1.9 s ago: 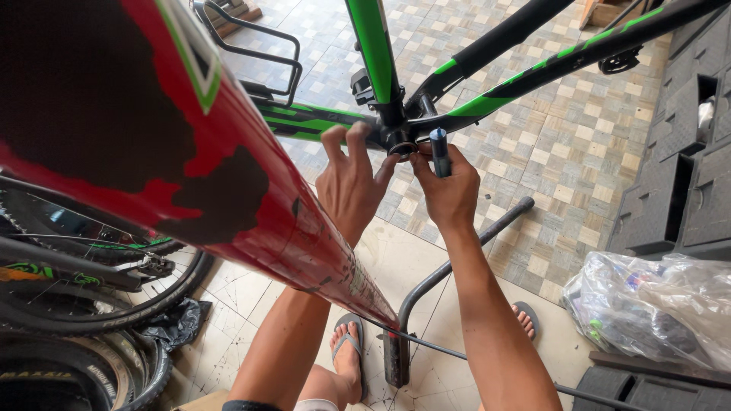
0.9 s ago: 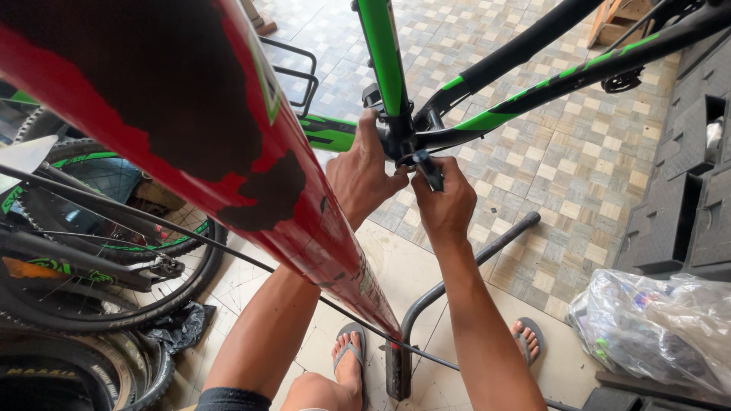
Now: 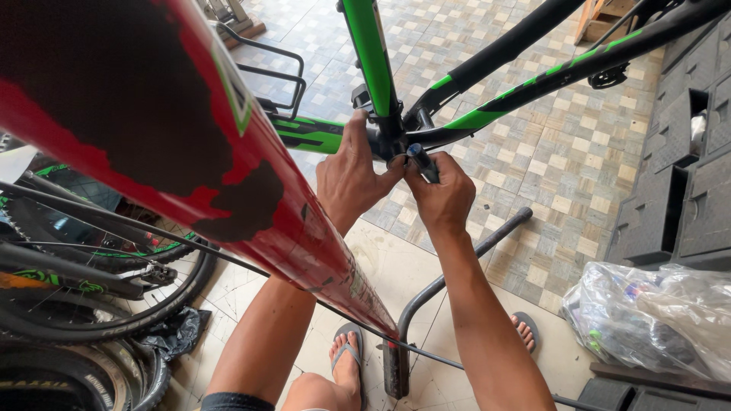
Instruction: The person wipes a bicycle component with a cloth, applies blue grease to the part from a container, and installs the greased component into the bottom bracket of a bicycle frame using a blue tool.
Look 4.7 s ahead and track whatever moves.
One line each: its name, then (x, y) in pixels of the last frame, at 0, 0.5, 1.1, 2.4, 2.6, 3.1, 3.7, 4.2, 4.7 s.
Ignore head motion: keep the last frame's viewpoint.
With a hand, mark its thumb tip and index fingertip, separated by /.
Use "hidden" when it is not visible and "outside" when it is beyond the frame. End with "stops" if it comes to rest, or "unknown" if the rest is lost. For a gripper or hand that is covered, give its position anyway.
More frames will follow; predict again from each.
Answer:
blue grease syringe with black tip: (424, 164) (435, 179) (432, 165) (428, 179) (441, 175) (434, 171) (435, 170) (439, 180) (426, 171)
left hand: (401, 161)/(358, 111) (388, 167)/(357, 108) (392, 165)/(362, 105) (389, 168)/(358, 107) (392, 167)/(357, 107) (397, 164)/(362, 105) (399, 168)/(368, 108) (389, 170)/(363, 112) (375, 182)/(359, 126)
right hand: (409, 160)/(422, 170) (412, 166)/(412, 158) (399, 161)/(413, 162) (411, 165)/(409, 161) (413, 171)/(411, 164) (405, 171)/(406, 170) (409, 171)/(409, 176) (412, 173)/(410, 174) (400, 167)/(425, 161)

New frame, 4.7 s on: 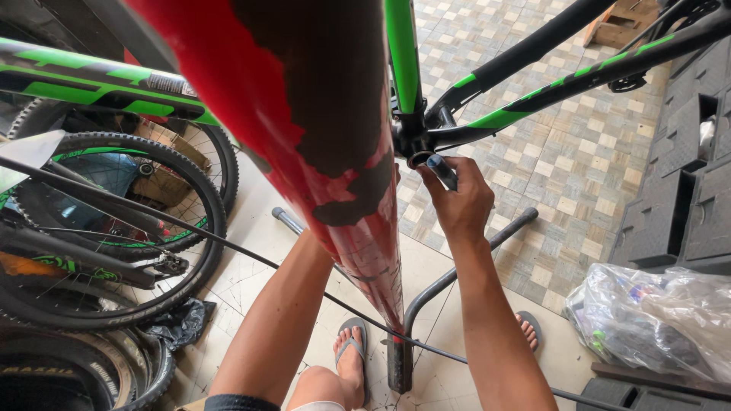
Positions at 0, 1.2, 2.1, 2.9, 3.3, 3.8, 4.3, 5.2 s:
blue grease syringe with black tip: (443, 174) (443, 167) (450, 160) (432, 181) (447, 217) (459, 216) (440, 197) (438, 190)
left hand: (391, 183)/(379, 126) (372, 167)/(378, 114) (371, 164)/(379, 110) (378, 169)/(374, 108) (403, 174)/(372, 104) (405, 166)/(373, 106) (394, 169)/(377, 108) (372, 169)/(379, 109)
right hand: (417, 168)/(442, 164) (409, 166)/(434, 171) (417, 158)/(433, 165) (410, 169)/(413, 177) (432, 234)/(439, 211) (457, 229)/(469, 222) (453, 209)/(458, 216) (450, 200)/(457, 208)

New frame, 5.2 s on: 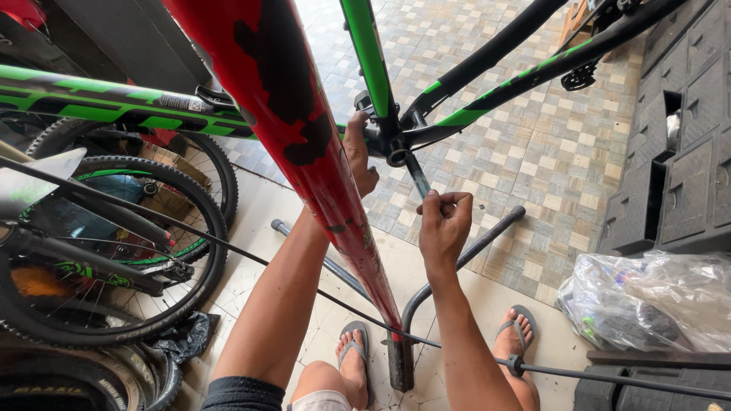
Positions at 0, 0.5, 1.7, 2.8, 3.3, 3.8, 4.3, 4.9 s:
left hand: (359, 167)/(361, 112) (354, 160)/(361, 111) (352, 153)/(354, 110) (357, 153)/(356, 118) (360, 152)/(357, 120) (362, 151)/(358, 122) stops
right hand: (432, 191)/(439, 198) (420, 192)/(432, 201) (431, 190)/(447, 197) (414, 192)/(431, 199) (422, 193)/(438, 201) (430, 188)/(447, 195) (420, 183)/(438, 189) (415, 182)/(434, 188)

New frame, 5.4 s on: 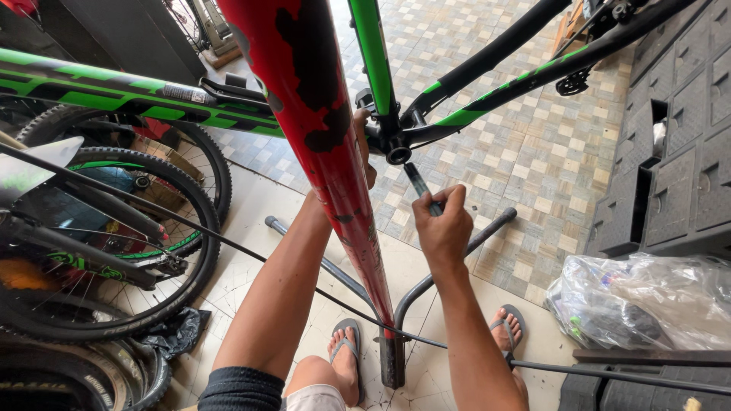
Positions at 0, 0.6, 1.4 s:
blue grease syringe with black tip: (420, 187) (561, 263) outside
left hand: (375, 147)/(368, 128) (360, 231)/(339, 196) outside
right hand: (424, 193)/(439, 199) (577, 285)/(576, 275) outside

